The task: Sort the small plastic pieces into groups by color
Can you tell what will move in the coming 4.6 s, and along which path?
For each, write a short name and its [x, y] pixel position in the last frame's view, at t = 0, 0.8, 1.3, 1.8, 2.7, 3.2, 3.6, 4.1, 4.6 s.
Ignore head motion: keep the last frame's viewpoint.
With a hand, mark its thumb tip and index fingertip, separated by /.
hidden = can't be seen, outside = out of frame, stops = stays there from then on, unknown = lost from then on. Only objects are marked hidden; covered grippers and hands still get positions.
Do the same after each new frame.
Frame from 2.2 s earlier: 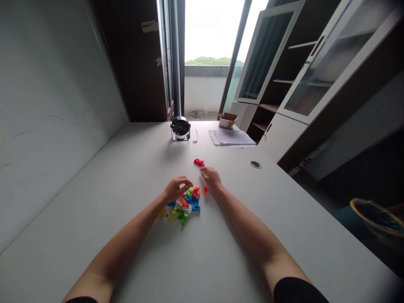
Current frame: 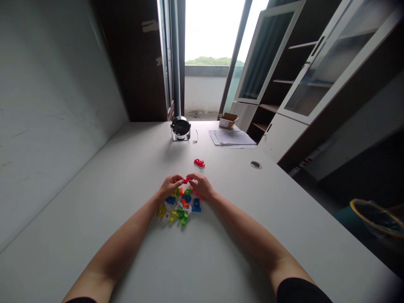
red plastic piece: [186, 181] [185, 178] [185, 178] [185, 179] [185, 180] [186, 180] [186, 179] [187, 175] [202, 168]
right hand: [190, 181]/[187, 179] [189, 181]/[189, 182] [189, 180]/[190, 180] [189, 181]/[188, 180] [189, 182]/[188, 181] [189, 180]/[190, 184] [189, 181]/[189, 182] [191, 178]/[192, 179] [203, 171]/[205, 170]

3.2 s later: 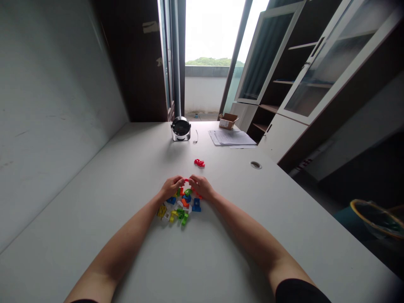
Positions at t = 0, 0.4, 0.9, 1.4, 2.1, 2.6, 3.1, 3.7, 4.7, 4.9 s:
red plastic piece: [186, 180] [186, 179] [187, 175] [202, 168] stops
orange plastic piece: [196, 190] [196, 190] [196, 190] [196, 190] [196, 190] [196, 190] [195, 189] [194, 180] [189, 182] [188, 183]
right hand: [189, 180]/[190, 184] [189, 181]/[189, 182] [192, 178]/[192, 179] [203, 171]/[206, 170] [201, 174]/[199, 172] [196, 178]/[199, 182] [195, 191]/[196, 187] [193, 178]/[194, 179] [190, 179]/[192, 179] [189, 179]/[191, 180]

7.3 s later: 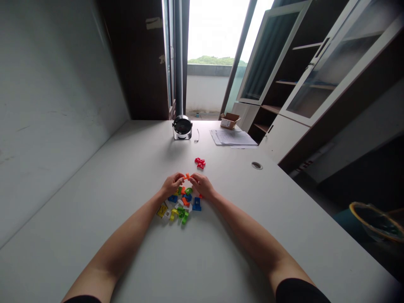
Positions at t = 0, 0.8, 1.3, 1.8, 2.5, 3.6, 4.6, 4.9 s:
orange plastic piece: [187, 177] [186, 179] [186, 180] [187, 179] [186, 179] [185, 181] [217, 167] [216, 166]
right hand: [190, 179]/[192, 182] [188, 183]/[186, 178] [188, 184]/[185, 178] [189, 181]/[190, 180] [189, 182]/[187, 176] [189, 182]/[186, 179] [220, 167]/[219, 166] [218, 168]/[216, 167]

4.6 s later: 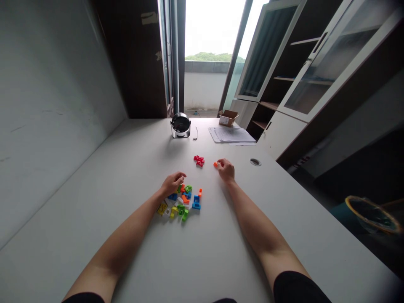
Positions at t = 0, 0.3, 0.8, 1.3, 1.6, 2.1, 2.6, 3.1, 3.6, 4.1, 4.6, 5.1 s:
orange plastic piece: [200, 193] [200, 193] [200, 193] [200, 193] [200, 193] [200, 193] [192, 186] [186, 179] [180, 174] [182, 175] [187, 176] [188, 176]
left hand: [183, 178]/[186, 178] [183, 178]/[186, 178] [183, 180]/[187, 180] [184, 180]/[187, 181] [184, 180]/[187, 181] [194, 188]/[200, 188] [200, 200]/[201, 197] [185, 185]/[190, 184] [179, 179]/[183, 174] [180, 178]/[185, 172] [186, 179]/[187, 172] [187, 180]/[188, 175]
right hand: [219, 164]/[217, 163] [217, 165]/[214, 164] [219, 165]/[216, 165] [213, 166]/[215, 160] [213, 167]/[215, 159] [220, 163]/[218, 164] [216, 164]/[214, 164] [206, 168]/[203, 168] [195, 176]/[192, 176] [194, 177]/[192, 177] stops

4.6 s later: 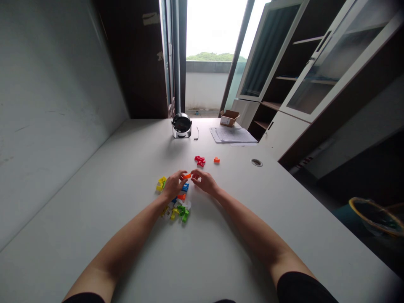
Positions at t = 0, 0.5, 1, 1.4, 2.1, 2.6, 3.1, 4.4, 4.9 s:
orange plastic piece: [187, 176] [189, 177] [190, 178] [190, 177] [188, 179] [188, 179] [189, 177] [220, 159] [221, 166]
left hand: [187, 180]/[188, 173] [188, 181]/[189, 175] [187, 180]/[189, 178] [187, 179]/[188, 177] [185, 179]/[187, 178] [185, 179]/[187, 176] [186, 179]/[188, 176] [173, 172]/[173, 174] [173, 173]/[174, 175]
right hand: [192, 180]/[191, 175] [193, 178]/[192, 177] [194, 177]/[195, 181] [192, 178]/[193, 178] [190, 183]/[193, 183] [192, 182]/[193, 182] [193, 179]/[193, 179] [221, 161]/[221, 161] [222, 165]/[224, 166]

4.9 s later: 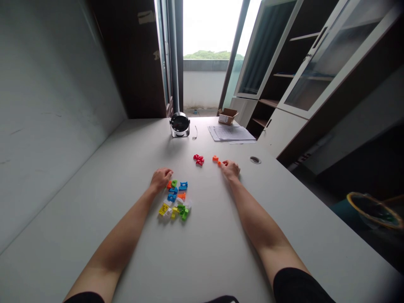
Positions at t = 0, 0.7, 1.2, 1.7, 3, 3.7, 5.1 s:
blue plastic piece: [184, 186] [184, 186] [184, 186] [184, 186] [180, 180] [179, 176] [179, 176]
pile of multicolored plastic pieces: [175, 202] [175, 202] [175, 202] [175, 202] [173, 191] [171, 187] [169, 184]
white plastic piece: [189, 205] [189, 205] [189, 205] [189, 205] [189, 205] [187, 189] hidden
left hand: [172, 172]/[173, 174] [172, 173]/[174, 175] [172, 173]/[174, 175] [172, 172]/[174, 174] [181, 184]/[183, 180] [167, 207]/[175, 180] [160, 177]/[164, 175]
right hand: [220, 163]/[223, 165] [221, 163]/[220, 164] [221, 162]/[221, 163] [218, 164]/[217, 162] [218, 163]/[216, 162] [190, 194]/[191, 186] [186, 184]/[183, 180]

